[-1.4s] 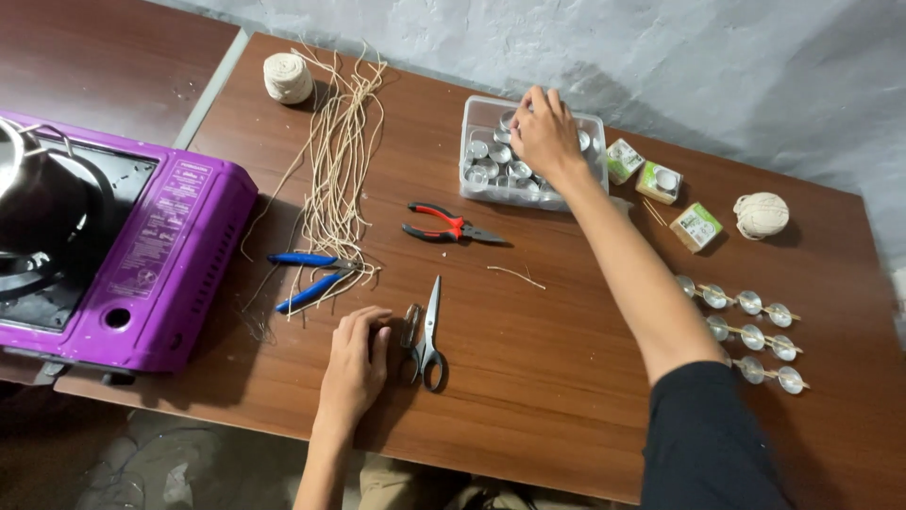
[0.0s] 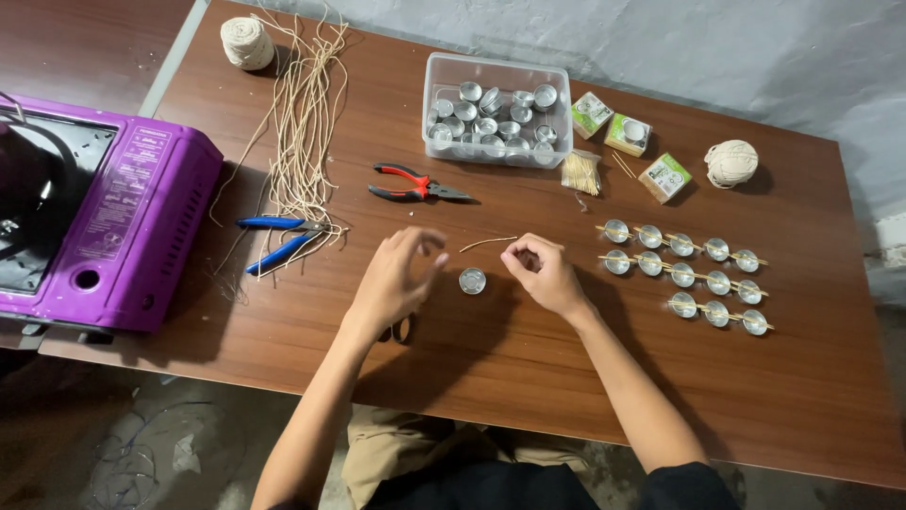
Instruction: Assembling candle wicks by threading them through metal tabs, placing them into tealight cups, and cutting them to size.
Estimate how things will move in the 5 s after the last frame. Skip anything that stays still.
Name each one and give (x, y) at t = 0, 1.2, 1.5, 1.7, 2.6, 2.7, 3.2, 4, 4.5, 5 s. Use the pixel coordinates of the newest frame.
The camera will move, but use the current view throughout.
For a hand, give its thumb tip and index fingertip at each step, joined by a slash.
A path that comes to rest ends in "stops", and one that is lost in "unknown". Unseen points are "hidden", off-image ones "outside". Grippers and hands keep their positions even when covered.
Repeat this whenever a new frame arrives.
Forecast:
pair of wooden toothpicks: hidden (593, 186) (596, 188) (603, 194) (498, 255) (496, 258) (464, 236) (473, 245) stops
left hand: (444, 263)/(444, 245) (432, 226)/(429, 215) (429, 226)/(428, 214) (430, 226)/(429, 214) (498, 247)/(492, 243) (501, 254)/(496, 245) (472, 238)/(465, 211) (480, 243)/(464, 217) stops
right hand: (507, 256)/(506, 259) (599, 198)/(597, 199) (604, 201)/(603, 203) (611, 208)/(608, 211) (507, 270)/(506, 265) (490, 277)/(490, 266) (502, 281)/(501, 271) (502, 274)/(508, 270) (516, 270)/(523, 269) (519, 278)/(525, 277)

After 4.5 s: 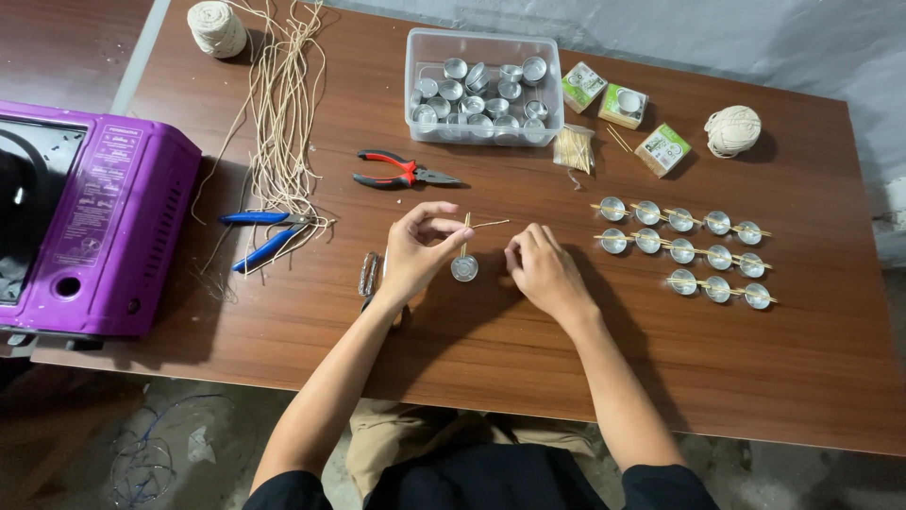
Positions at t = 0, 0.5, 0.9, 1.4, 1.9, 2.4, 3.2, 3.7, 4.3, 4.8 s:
pair of wooden toothpicks: (466, 234) (464, 233) (475, 239) (488, 262) (491, 269) (486, 265) (488, 268) (488, 266) (491, 262) (485, 282)
left hand: (473, 233)/(457, 206) (471, 232)/(455, 205) (483, 244)/(476, 223) (494, 264)/(495, 246) (497, 273)/(500, 258) (496, 263)/(496, 252) (500, 272)/(495, 263) (503, 265)/(504, 253) (502, 258)/(503, 255) (494, 272)/(498, 272)
right hand: (510, 254)/(517, 253) (513, 262)/(519, 261) (512, 258)/(519, 268) (507, 281)/(515, 285) (511, 293)/(517, 294) (495, 261)/(494, 252) (494, 268)/(495, 266) (501, 260)/(501, 250) (499, 264)/(502, 253) (494, 279)/(496, 273)

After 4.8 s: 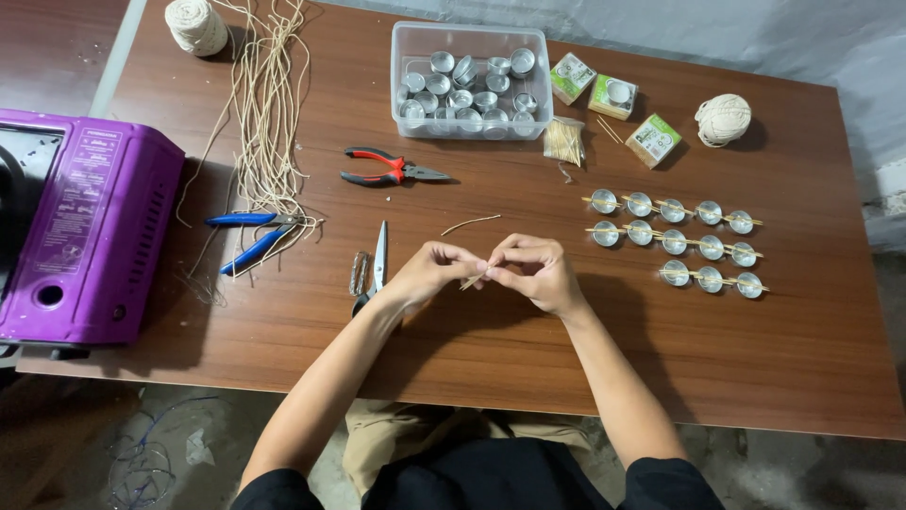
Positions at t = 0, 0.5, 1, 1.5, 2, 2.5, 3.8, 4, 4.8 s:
pair of wooden toothpicks: (477, 278) (473, 302) (478, 296) (483, 262) (477, 258) (485, 259) (510, 277) (514, 266) (481, 257)
left hand: (486, 268)/(491, 267) (486, 295)/(490, 303) (494, 298)/(484, 291) (489, 263)/(468, 253) (488, 261)/(458, 253) (487, 266)/(472, 250) (512, 282)/(508, 277) (518, 275)/(518, 265) (505, 256)/(502, 249)
right hand: (486, 274)/(488, 268) (483, 304)/(487, 301) (488, 295)/(492, 299) (486, 265)/(499, 232) (492, 260)/(488, 255) (495, 254)/(493, 250) (522, 272)/(517, 271) (527, 261)/(523, 255) (502, 254)/(499, 251)

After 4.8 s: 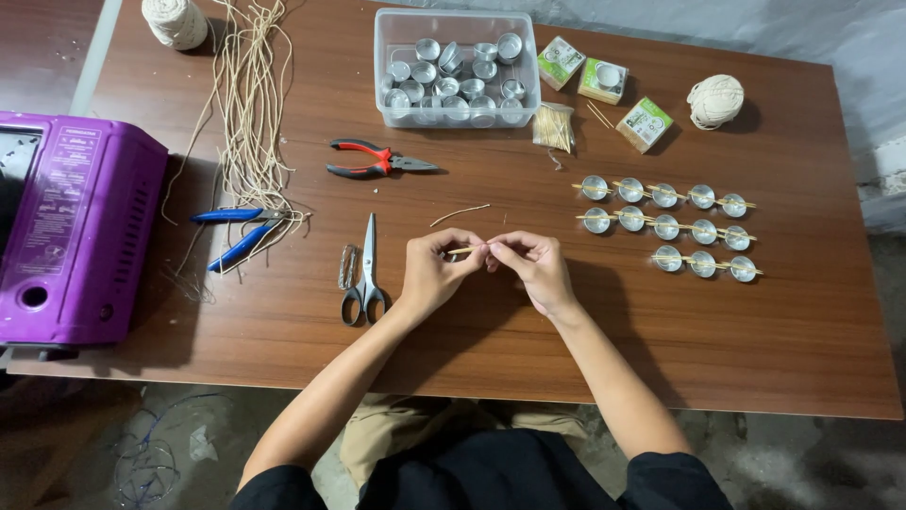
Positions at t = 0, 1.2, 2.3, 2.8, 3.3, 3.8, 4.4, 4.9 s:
pair of wooden toothpicks: (469, 249) (469, 245) (464, 242) (466, 256) (458, 245) (456, 233) (463, 241) (474, 262)
left hand: (493, 248)/(489, 240) (483, 240)/(483, 238) (480, 241)/(479, 237) (484, 258)/(483, 254) (477, 248)/(476, 241) (466, 235)/(463, 230) (476, 241)/(474, 242) (488, 272)/(485, 265)
right hand: (490, 246)/(487, 243) (487, 251)/(485, 252) (485, 249)/(484, 250) (485, 256)/(486, 255) (485, 245)/(487, 247) (484, 242)/(483, 232) (481, 238)/(477, 247) (492, 259)/(506, 256)

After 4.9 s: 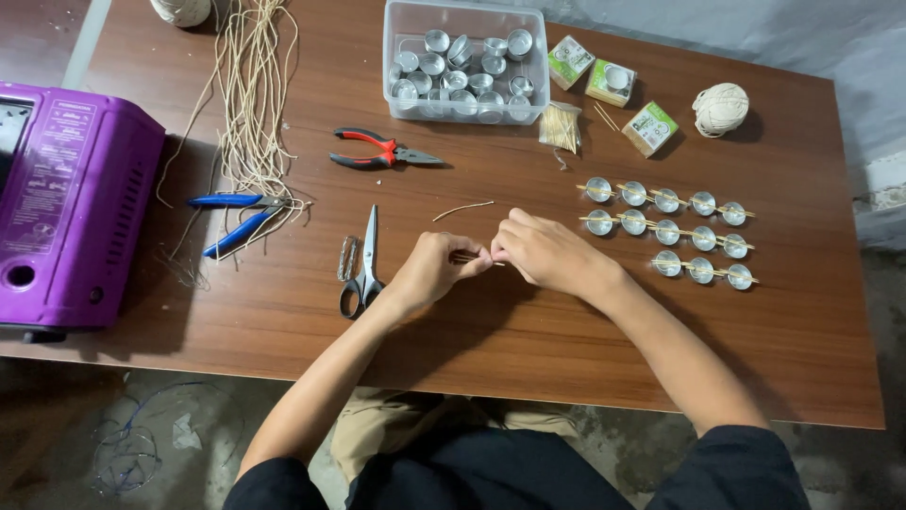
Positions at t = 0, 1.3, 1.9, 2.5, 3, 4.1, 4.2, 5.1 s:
pair of wooden toothpicks: (478, 258) (485, 235) (489, 243) (492, 244) (489, 247) stops
left hand: (491, 268)/(489, 261) (481, 233)/(482, 220) (480, 246)/(481, 240) (482, 246)/(486, 239) (482, 248)/(485, 242) (485, 247)/(478, 239) (484, 247)/(475, 241) (483, 240)/(473, 236)
right hand: (496, 256)/(510, 254) (498, 235)/(497, 231) (501, 243)/(501, 241) (504, 239)/(496, 240) (497, 249)/(493, 245) (488, 251)/(483, 253) (487, 252)/(480, 252) (483, 248)/(479, 245)

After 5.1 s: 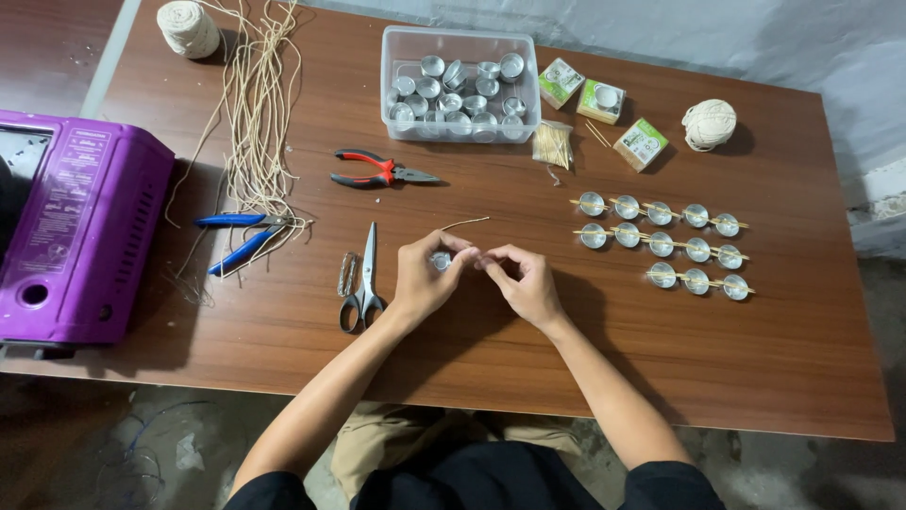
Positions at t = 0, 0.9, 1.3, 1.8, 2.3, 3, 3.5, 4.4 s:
black-handled scissors: (367, 283) (367, 283) (367, 283) (367, 283) (363, 279) (471, 321) (509, 325) (522, 256)
short piece of wick: (460, 222) (460, 222) (460, 222) (460, 222) (460, 222) (460, 222) (462, 214) (478, 207)
pair of wooden toothpicks: (480, 259) (502, 242) (484, 250) (392, 210) (328, 217) (410, 220) hidden hidden
left hand: (478, 253)/(469, 250) (444, 243)/(448, 218) (480, 262)/(477, 244) (400, 214)/(399, 205) (338, 215)/(337, 206) (407, 227)/(418, 218) (446, 215)/(432, 209) (480, 211)/(484, 206)
right hand: (479, 261)/(476, 259) (501, 249)/(502, 245) (484, 260)/(485, 255) (453, 235)/(447, 225) (352, 328)/(357, 305) (484, 359)/(474, 328) (530, 357)/(527, 333) (510, 298)/(508, 258)

